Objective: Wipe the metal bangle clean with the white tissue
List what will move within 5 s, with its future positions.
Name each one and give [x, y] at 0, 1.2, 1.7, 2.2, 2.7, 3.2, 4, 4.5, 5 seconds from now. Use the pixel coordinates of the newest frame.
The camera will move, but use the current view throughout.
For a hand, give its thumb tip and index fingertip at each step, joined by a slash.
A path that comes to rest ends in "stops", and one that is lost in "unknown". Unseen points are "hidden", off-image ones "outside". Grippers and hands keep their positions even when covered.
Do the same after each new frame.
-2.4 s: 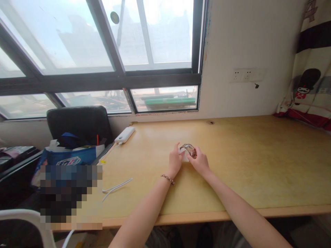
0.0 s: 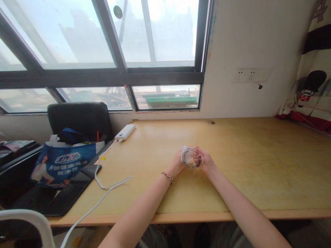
shiny faceted bangle: [192, 158] [195, 150] [195, 145] [196, 144] [193, 152] [196, 150] [192, 160] [192, 156] [195, 150]
white tissue: [185, 154] [194, 148] [195, 145] [192, 146] [186, 149] [189, 147] [195, 149] [191, 145] [189, 146]
left hand: [189, 149]/[193, 149] [196, 155]/[196, 147] [196, 157]/[201, 153] [190, 151]/[191, 143] [186, 146]/[188, 143] [188, 149]/[191, 141] [193, 152]/[197, 148] [190, 148]/[194, 144] [191, 149]/[194, 146]
right hand: [196, 147]/[194, 149] [197, 148]/[200, 146] [203, 146]/[205, 145] [203, 146]/[205, 144] [200, 149]/[202, 147] [201, 148]/[204, 146] [194, 152]/[195, 149] [197, 151]/[200, 149] [203, 148]/[207, 147]

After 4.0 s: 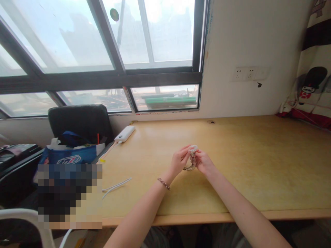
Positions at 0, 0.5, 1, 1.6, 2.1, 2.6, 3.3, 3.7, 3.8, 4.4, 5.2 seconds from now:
shiny faceted bangle: [191, 161] [191, 157] [194, 150] [193, 153] [191, 158] [194, 158] [200, 146] [203, 144] [203, 144] [196, 151] [189, 146]
white tissue: [193, 149] [189, 145] [188, 147] [187, 149] [190, 147] [194, 145] [199, 149] [197, 148] [197, 149] [196, 157] [187, 147]
left hand: [191, 153]/[196, 149] [188, 149]/[192, 145] [189, 149]/[193, 146] [187, 149]/[191, 149] [189, 150]/[192, 145] [194, 155]/[195, 145] [199, 162]/[206, 156] [196, 160]/[202, 153] [195, 160]/[200, 150] [185, 146]/[196, 150] [181, 145]/[187, 143]
right hand: [193, 153]/[194, 150] [196, 151]/[199, 149] [202, 148]/[206, 147] [200, 149]/[203, 148] [196, 150]/[199, 149] [197, 150]/[200, 149] [207, 146]/[210, 146] [209, 146]/[213, 144] [209, 146]/[212, 145] [202, 145]/[204, 145] [192, 149]/[194, 140]

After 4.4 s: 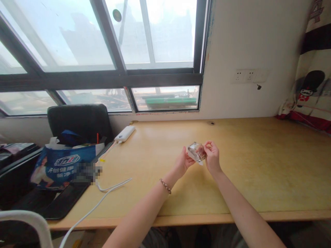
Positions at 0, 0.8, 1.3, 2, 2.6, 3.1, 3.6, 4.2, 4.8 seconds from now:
shiny faceted bangle: [197, 152] [190, 146] [189, 147] [189, 149] [192, 149] [193, 149] [192, 147] [192, 147] [190, 148]
white tissue: [197, 158] [188, 148] [182, 147] [178, 142] [186, 147] [187, 145] [187, 147] [184, 145] [183, 145]
left hand: [186, 146]/[197, 150] [181, 145]/[188, 144] [178, 145]/[184, 145] [179, 146]/[176, 139] [183, 150]/[186, 143] [192, 155]/[194, 151] [192, 152]/[195, 155] [192, 154]/[193, 149] [187, 149]/[194, 149]
right hand: [203, 146]/[205, 146] [192, 150]/[194, 141] [191, 152]/[196, 141] [191, 153]/[194, 144] [193, 150]/[196, 143] [192, 152]/[196, 143] [192, 152]/[197, 140] [192, 152]/[196, 141] [190, 156]/[192, 141]

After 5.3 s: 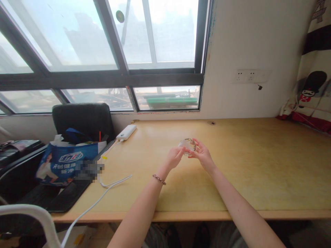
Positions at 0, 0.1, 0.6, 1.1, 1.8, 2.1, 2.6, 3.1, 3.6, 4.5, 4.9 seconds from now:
left hand: [185, 148]/[191, 152] [186, 149]/[191, 154] [187, 152]/[187, 151] [189, 152]/[193, 151] [192, 153]/[191, 150] [195, 155]/[195, 153] [196, 157]/[199, 149] [196, 159]/[195, 148] [195, 158]/[191, 148] [192, 156]/[190, 152] [193, 156]/[194, 145]
right hand: [191, 152]/[193, 139] [192, 150]/[193, 139] [193, 148]/[190, 142] [193, 149]/[191, 143] [194, 148]/[195, 140] stops

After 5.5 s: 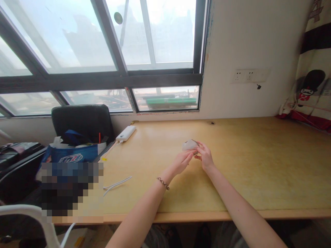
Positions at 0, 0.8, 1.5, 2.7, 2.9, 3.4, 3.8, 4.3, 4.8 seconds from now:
white tissue: [189, 145] [190, 147] [190, 149] [186, 147] [184, 145] [187, 157] [189, 160] [186, 158] [186, 157]
left hand: [193, 154]/[199, 151] [193, 156]/[191, 157] [193, 158]/[192, 154] [193, 157]/[194, 156] [189, 154]/[190, 156] [187, 146]/[189, 153] [186, 146]/[190, 154] [183, 146]/[186, 151] [186, 147]/[189, 152]
right hand: [197, 146]/[197, 142] [195, 147]/[195, 143] [196, 147]/[196, 144] [197, 146]/[198, 144] [198, 146]/[198, 143] [197, 146]/[197, 143] [198, 145]/[194, 144] [195, 147]/[192, 143] [190, 153]/[186, 151]

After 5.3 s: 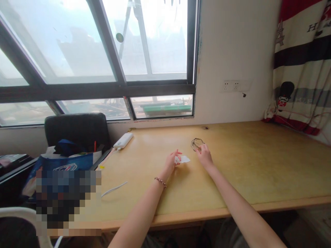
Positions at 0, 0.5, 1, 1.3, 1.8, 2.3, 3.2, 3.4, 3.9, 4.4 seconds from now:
shiny faceted bangle: [198, 145] [220, 139] [224, 139] stops
white tissue: [182, 159] [181, 158] [182, 158] [182, 158] [181, 158] [187, 161] [189, 156] [189, 158] [187, 155] [189, 152]
left hand: [179, 150]/[182, 154] [176, 149]/[181, 153] [178, 149]/[182, 153] [178, 151]/[181, 154] [178, 157]/[181, 154] [186, 158]/[188, 156] [182, 159]/[184, 154] [182, 155]/[183, 155] stops
right hand: [197, 149]/[198, 148] [220, 141]/[222, 141] [225, 141]/[226, 141] [223, 142]/[226, 138] [184, 161]/[182, 157] [193, 153]/[191, 156] [196, 150]/[195, 152] [196, 150]/[195, 152] [195, 150]/[191, 151] [195, 152]/[193, 152]

